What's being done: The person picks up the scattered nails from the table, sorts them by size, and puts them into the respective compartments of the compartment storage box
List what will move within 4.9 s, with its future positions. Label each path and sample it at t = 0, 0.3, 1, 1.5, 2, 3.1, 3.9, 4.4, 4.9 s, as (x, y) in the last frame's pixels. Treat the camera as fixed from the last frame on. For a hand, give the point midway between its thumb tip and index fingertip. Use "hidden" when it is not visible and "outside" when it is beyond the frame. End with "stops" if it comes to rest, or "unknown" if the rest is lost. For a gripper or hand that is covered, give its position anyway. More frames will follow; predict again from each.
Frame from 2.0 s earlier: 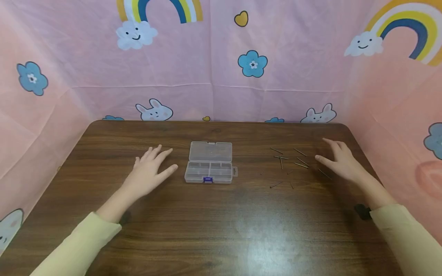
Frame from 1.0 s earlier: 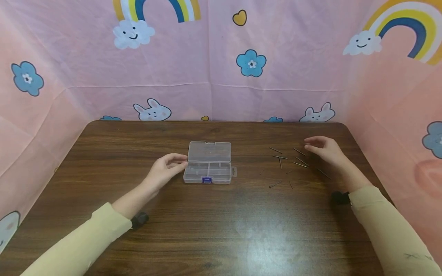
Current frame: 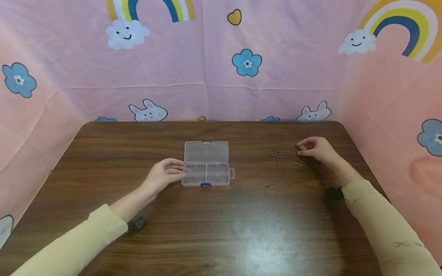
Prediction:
metal nail: (297, 151) (296, 151) (296, 149) (286, 144) (264, 143) (219, 166) (219, 171) stops
right hand: (290, 149) (291, 150) (290, 149) (279, 145) (258, 144) (213, 165) (212, 170) (218, 163) (242, 147)

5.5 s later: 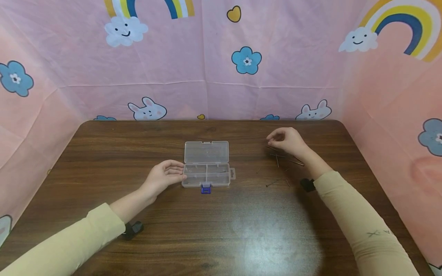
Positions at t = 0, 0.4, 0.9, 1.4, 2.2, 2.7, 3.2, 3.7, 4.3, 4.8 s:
metal nail: (273, 149) (272, 148) (272, 148) (272, 148) (271, 146) (257, 148) (241, 152) (226, 158) (218, 164) (216, 167)
right hand: (261, 141) (264, 144) (265, 146) (265, 147) (265, 145) (252, 147) (236, 152) (221, 158) (212, 164) (211, 166)

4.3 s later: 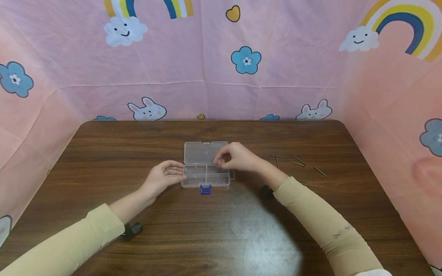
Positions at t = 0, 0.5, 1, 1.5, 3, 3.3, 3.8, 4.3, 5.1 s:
right hand: (211, 164) (211, 167) (211, 166) (226, 157) (268, 151) (269, 155) (270, 161) (270, 162) (272, 157)

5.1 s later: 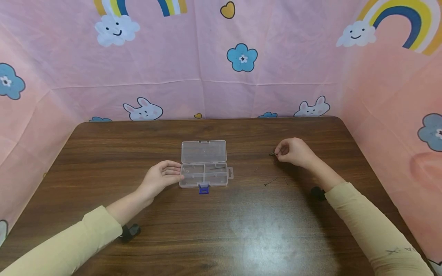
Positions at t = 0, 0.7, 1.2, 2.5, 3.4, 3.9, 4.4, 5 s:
metal nail: (275, 155) (263, 150) (242, 152) (215, 166) (216, 168) hidden hidden hidden
right hand: (270, 156) (257, 150) (238, 153) (210, 165) (211, 166) (228, 155) (246, 149) (260, 148)

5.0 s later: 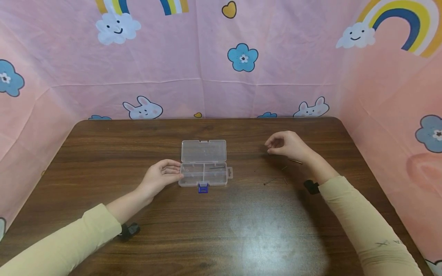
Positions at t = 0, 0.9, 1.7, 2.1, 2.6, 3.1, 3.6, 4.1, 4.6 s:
metal nail: (276, 154) (276, 154) (276, 153) (275, 153) (269, 152) (253, 153) (236, 154) (223, 159) (216, 163)
right hand: (260, 148) (268, 151) (268, 153) (267, 152) (262, 151) (245, 153) (229, 154) (217, 158) (209, 163)

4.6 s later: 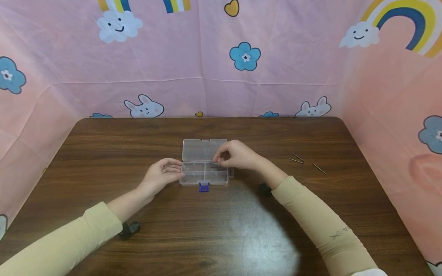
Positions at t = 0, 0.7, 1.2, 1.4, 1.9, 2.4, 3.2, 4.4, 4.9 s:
metal nail: (270, 182) (270, 182) (270, 182) (270, 182) (270, 182) (270, 182) (270, 182) (269, 179) (262, 170)
right hand: (210, 162) (209, 164) (215, 160) (221, 159) (239, 161) (254, 169) (262, 179) (262, 179) (255, 171)

